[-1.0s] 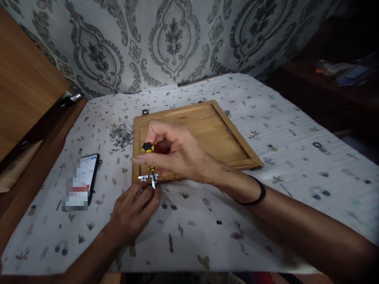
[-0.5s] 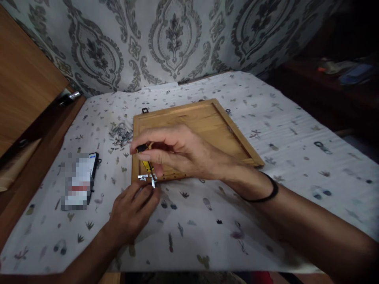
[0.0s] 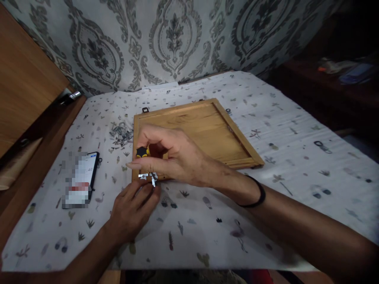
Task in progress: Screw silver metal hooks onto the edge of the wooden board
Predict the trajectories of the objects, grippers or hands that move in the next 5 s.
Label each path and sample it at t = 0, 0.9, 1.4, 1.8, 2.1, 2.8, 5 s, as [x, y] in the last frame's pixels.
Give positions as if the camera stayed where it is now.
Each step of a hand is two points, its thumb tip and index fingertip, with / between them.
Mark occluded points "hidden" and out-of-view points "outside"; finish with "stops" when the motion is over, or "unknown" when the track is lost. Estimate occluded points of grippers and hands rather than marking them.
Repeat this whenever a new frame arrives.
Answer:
right hand: [127, 166]/[143, 160] [137, 166]/[124, 164] [130, 166]/[139, 162] [138, 160]/[133, 159] [125, 168]/[139, 164] [126, 167]/[135, 169] [147, 157]/[150, 173]

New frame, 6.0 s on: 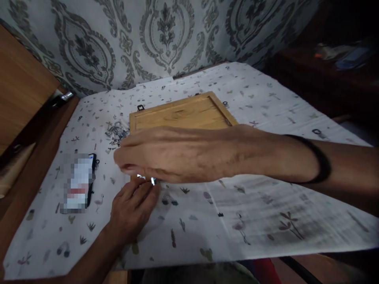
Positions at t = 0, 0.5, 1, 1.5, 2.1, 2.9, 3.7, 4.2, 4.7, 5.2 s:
yellow and black screwdriver: hidden [130, 159] [138, 158] [145, 158] [142, 157] [137, 158] [133, 180] [146, 151] stops
left hand: [151, 192]/[157, 187] [151, 194]/[158, 189] [152, 203]/[159, 197] [152, 197]/[158, 191] [152, 200]/[159, 192] [151, 199]/[159, 192] [148, 201]/[158, 197] [150, 198]/[159, 189] stops

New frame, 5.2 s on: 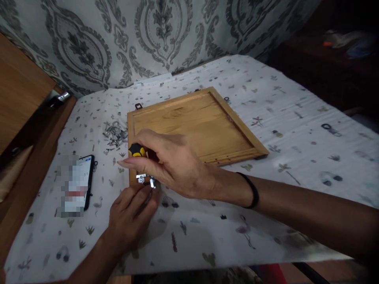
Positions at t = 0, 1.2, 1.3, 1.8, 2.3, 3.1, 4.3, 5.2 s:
yellow and black screwdriver: [140, 155] [140, 156] [138, 160] [132, 165] [135, 162] [136, 165] [136, 171] [132, 175]
right hand: [119, 157]/[140, 162] [116, 165]/[136, 165] [114, 169]/[135, 168] [116, 179]/[129, 175] [118, 170]/[141, 172] [120, 176]/[129, 170] [82, 159]/[131, 184] [87, 159]/[110, 194]

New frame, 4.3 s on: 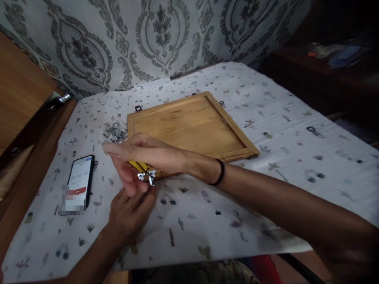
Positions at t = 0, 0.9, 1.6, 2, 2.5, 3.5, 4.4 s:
yellow and black screwdriver: [138, 166] [135, 169] [138, 158] [137, 158] [136, 157] hidden hidden
right hand: [92, 153]/[133, 177] [97, 153]/[115, 186] [115, 155]/[120, 163] [116, 142]/[116, 157] [115, 170]/[125, 182] [104, 121]/[116, 170] [79, 152]/[125, 181]

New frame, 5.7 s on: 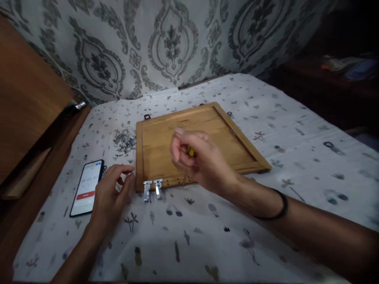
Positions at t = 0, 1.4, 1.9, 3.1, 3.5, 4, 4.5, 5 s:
yellow and black screwdriver: [190, 155] [213, 182] [212, 194] [196, 216] [188, 195] [182, 187] stops
silver metal hook: hidden [149, 159] [181, 179] [173, 196] [168, 191] stops
left hand: [132, 174]/[135, 171] [141, 165]/[134, 163] [176, 214]/[181, 207] [172, 210]/[178, 219] [169, 200]/[177, 206] [154, 193]/[162, 189] [160, 191]/[168, 186] [163, 192]/[169, 185]
right hand: [172, 131]/[179, 159] [173, 176]/[190, 191] [161, 187]/[178, 205] [174, 210]/[169, 206] [171, 195]/[171, 202] [170, 197]/[174, 201] [165, 195]/[171, 201] [166, 197]/[172, 199]

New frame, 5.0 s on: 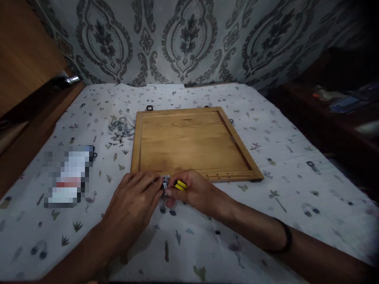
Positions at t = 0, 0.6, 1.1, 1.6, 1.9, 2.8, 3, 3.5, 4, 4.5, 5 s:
yellow and black screwdriver: [181, 186] [184, 185] [225, 188] stops
left hand: [160, 188]/[167, 182] [157, 190]/[165, 183] [158, 189]/[166, 181] [162, 187]/[167, 180] [164, 186]/[167, 181] [166, 186]/[168, 181] [166, 186]/[168, 180] [132, 166]/[140, 166] [121, 145]/[126, 148] [118, 147]/[122, 151] [166, 175]/[166, 175]
right hand: [162, 195]/[169, 198] [164, 190]/[172, 198] [185, 189]/[170, 181] [182, 191]/[171, 183] [181, 190]/[171, 182] [182, 191]/[171, 183] [182, 191]/[171, 183] [192, 190]/[169, 181] [194, 192]/[169, 181] [186, 189]/[169, 182] [181, 191]/[169, 184]

